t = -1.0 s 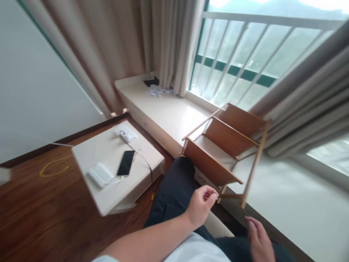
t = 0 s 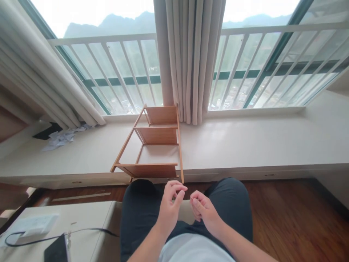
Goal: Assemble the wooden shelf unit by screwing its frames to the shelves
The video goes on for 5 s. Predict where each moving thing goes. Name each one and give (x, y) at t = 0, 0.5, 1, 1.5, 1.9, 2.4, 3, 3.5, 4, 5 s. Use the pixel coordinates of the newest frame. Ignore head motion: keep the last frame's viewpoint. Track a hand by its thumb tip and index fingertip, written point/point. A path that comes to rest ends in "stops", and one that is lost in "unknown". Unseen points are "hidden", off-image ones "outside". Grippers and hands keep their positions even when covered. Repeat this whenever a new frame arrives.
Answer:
small metal screw: (193, 199) (218, 187) (215, 186) (215, 186) (214, 186) (215, 187) (204, 178) (181, 165) stops
left hand: (183, 190)/(186, 191) (182, 156)/(179, 155) (182, 154)/(180, 153) (183, 154)/(182, 153) (181, 152)/(179, 151) (180, 150)/(176, 149) (176, 167)/(178, 158) (182, 179)/(179, 161) (181, 172)/(178, 160) (179, 170)/(180, 160)
right hand: (193, 198)/(192, 203) (219, 188)/(215, 192) (217, 188)/(214, 193) (217, 188)/(213, 193) (216, 188)/(214, 194) (216, 188)/(213, 194) (208, 177)/(206, 184) (186, 165)/(183, 171) (183, 160)/(179, 165) (184, 162)/(179, 163)

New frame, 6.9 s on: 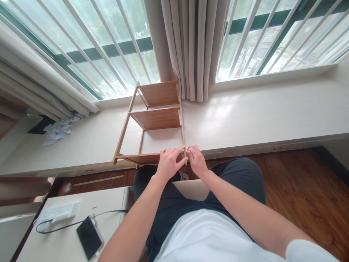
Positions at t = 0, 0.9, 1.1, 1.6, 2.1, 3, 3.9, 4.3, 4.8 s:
left hand: (186, 158)/(185, 148) (180, 153)/(184, 151) (180, 153)/(183, 151) (185, 154)/(186, 147) (188, 157)/(187, 146) stops
right hand: (188, 151)/(187, 155) (188, 151)/(187, 155) (188, 151)/(187, 156) (188, 150)/(189, 157) (187, 149)/(188, 155) (190, 153)/(187, 152) (195, 159)/(200, 161) (200, 163)/(196, 162) (194, 152)/(193, 153)

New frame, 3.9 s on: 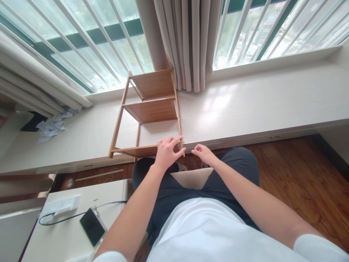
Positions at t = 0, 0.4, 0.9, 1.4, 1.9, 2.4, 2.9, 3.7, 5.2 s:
right hand: (191, 151)/(196, 153) (196, 154)/(192, 154) (190, 143)/(189, 144) (189, 142)/(188, 145) (187, 142)/(187, 144) (186, 141)/(188, 146) (188, 141)/(188, 143) (186, 142)/(188, 144) (191, 143)/(190, 139)

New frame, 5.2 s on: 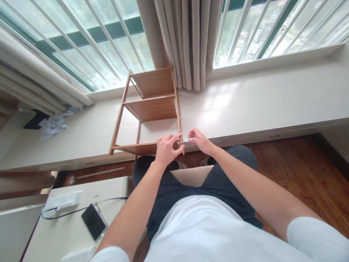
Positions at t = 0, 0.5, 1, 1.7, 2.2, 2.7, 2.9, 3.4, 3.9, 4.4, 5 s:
right hand: (190, 140)/(190, 136) (190, 138)/(189, 139) (189, 135)/(191, 146) (191, 139)/(192, 143) (192, 140)/(192, 143) (192, 138)/(191, 141) (193, 138)/(190, 141) stops

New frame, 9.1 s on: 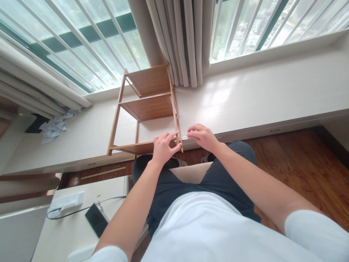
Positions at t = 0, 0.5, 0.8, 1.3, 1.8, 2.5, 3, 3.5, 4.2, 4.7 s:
right hand: (189, 135)/(187, 139) (188, 135)/(187, 138) (186, 135)/(186, 137) (184, 136)/(188, 138) (187, 137)/(188, 138) (186, 136)/(187, 138) (185, 137)/(186, 137) (183, 137)/(187, 138) (183, 134)/(187, 139) (195, 138)/(196, 142)

